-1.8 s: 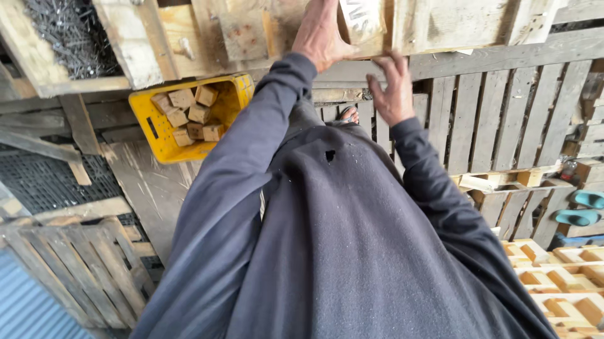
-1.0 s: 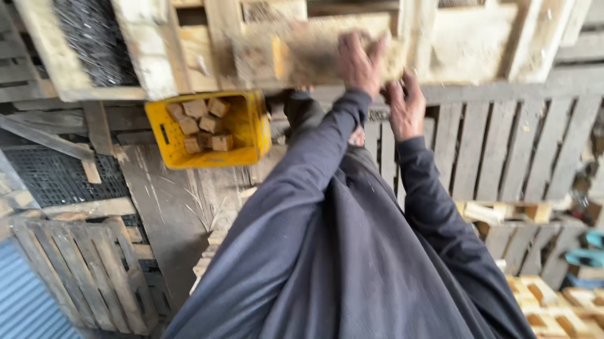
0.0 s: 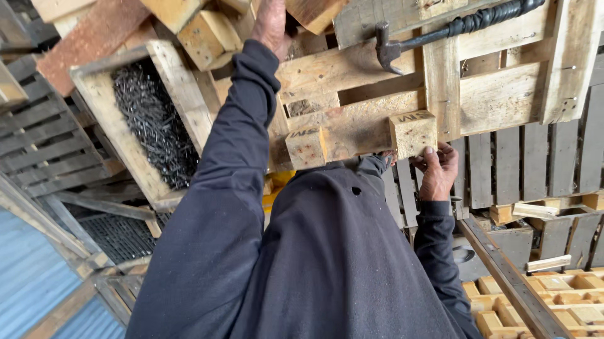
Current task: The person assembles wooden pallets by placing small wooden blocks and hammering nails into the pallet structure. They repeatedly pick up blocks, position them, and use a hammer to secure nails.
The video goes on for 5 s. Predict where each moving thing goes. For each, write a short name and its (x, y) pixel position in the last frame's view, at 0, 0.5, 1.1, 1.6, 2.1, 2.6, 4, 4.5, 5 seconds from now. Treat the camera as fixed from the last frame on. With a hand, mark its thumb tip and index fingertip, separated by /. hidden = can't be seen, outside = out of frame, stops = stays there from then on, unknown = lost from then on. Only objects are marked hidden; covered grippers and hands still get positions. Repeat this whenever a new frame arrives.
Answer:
pale wooden block: (413, 134) hidden hidden hidden (426, 126) (348, 98) (442, 144) (478, 141) (510, 139)
brown wooden block with bevelled corners: hidden (420, 148) (499, 120) (523, 122) (507, 139) (394, 139) hidden (382, 136) (382, 136)
right hand: (430, 148)/(436, 143) (424, 185)/(474, 143) (483, 125)/(551, 108) (480, 126)/(578, 120) (484, 140)/(544, 129) (381, 155)/(423, 137) (397, 171)/(440, 163) (437, 199)/(446, 195) (492, 160)/(492, 147)

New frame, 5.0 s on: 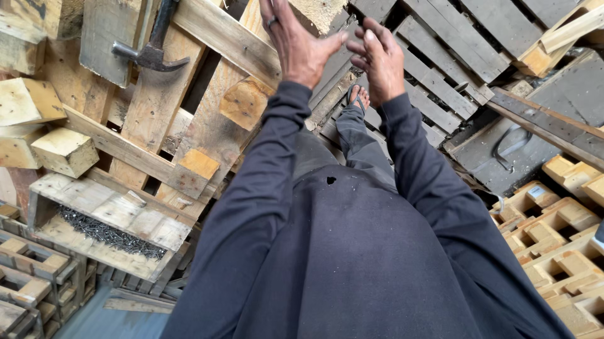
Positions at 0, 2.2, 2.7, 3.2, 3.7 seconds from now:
pale wooden block: (319, 13) hidden (280, 6) stops
brown wooden block with bevelled corners: (245, 103) (273, 78) (263, 61) (262, 53) (275, 60)
left hand: (347, 26)/outside (269, 93)/(254, 95) unknown

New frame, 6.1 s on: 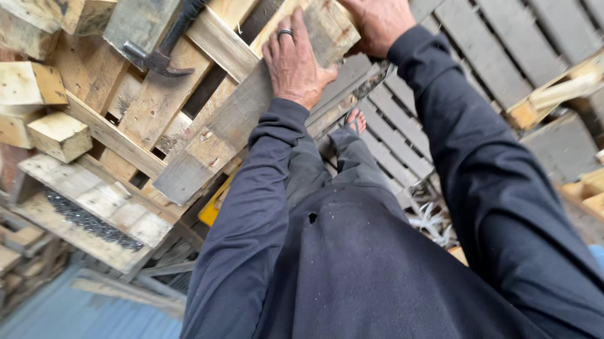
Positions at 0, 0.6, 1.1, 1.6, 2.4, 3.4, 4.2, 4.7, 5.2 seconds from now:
weathered grey wooden plank: (253, 104) (250, 102) (248, 103) (251, 107) (240, 100) stops
left hand: (336, 66)/(294, 5) (330, 68)/(295, 11) (328, 67)/(296, 15) (346, 57)/outside (110, 210)/(101, 213) (119, 231)/(113, 232) unknown

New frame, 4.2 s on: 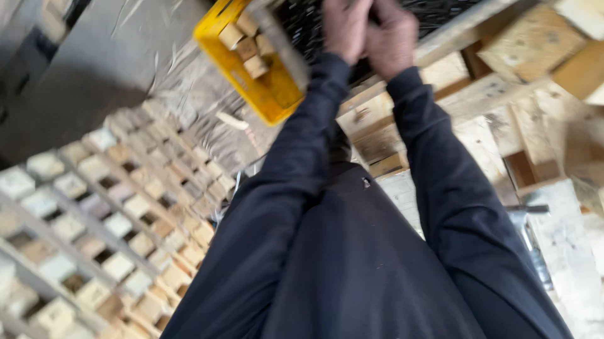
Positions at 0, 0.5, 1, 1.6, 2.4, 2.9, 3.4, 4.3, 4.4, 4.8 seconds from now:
claw hammer with black handle: (531, 240) (531, 240) (531, 240) (531, 240) (531, 240) (509, 272) (490, 301) (385, 313) (388, 310) (393, 331)
handful of nails: hidden (359, 19) (365, 41) (489, 135) (469, 236) (444, 268) (440, 250) (440, 297) (440, 301) (439, 314)
right hand: (354, 9)/outside outside/(375, 5) (451, 19)/(440, 31) (528, 180)/(523, 172) (494, 257)/(487, 250) unknown

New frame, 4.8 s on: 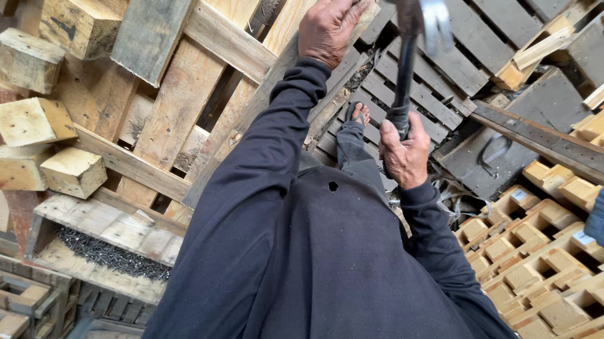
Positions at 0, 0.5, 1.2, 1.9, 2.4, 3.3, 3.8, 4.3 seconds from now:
claw hammer with black handle: (404, 75) (468, 77) (401, 66) (417, 42) (374, 59) (364, 79) (386, 71) (381, 73)
handful of nails: (351, 8) (346, 14) outside hidden hidden (300, 49) (302, 31) hidden
left hand: (364, 5)/outside outside outside outside unknown
right hand: (385, 124)/(391, 122) (415, 131)/(417, 118) (408, 98)/(413, 99) (401, 102)/(403, 111) (369, 107)/(371, 111) (347, 109)/(350, 119) (372, 110)/(374, 118) (369, 115)/(370, 119)

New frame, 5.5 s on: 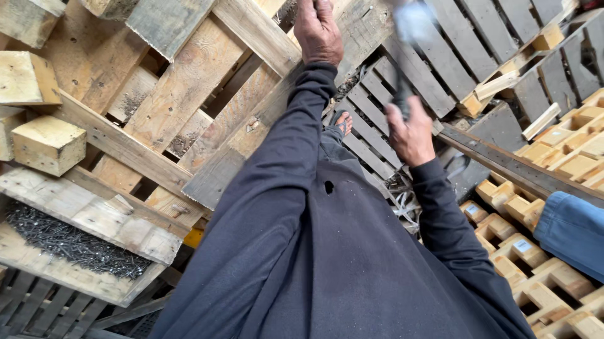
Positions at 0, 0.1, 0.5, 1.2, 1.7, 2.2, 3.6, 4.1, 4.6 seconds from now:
claw hammer with black handle: (401, 75) (402, 66) (396, 70) (456, 45) (387, 42) (378, 8) stops
handful of nails: hidden hidden outside outside (308, 2) (300, 13) (297, 56) (323, 93) (314, 85)
left hand: outside outside outside outside outside outside (294, 41)/(302, 37) (323, 57)/(333, 65) (324, 70)/(327, 68)
right hand: (400, 107)/(404, 109) (402, 101)/(405, 110) (405, 95)/(405, 103) (428, 96)/(425, 103) (380, 90)/(392, 81) (402, 41)/(400, 18) (350, 124)/(341, 112) (374, 121)/(363, 114) (348, 119)/(337, 115)

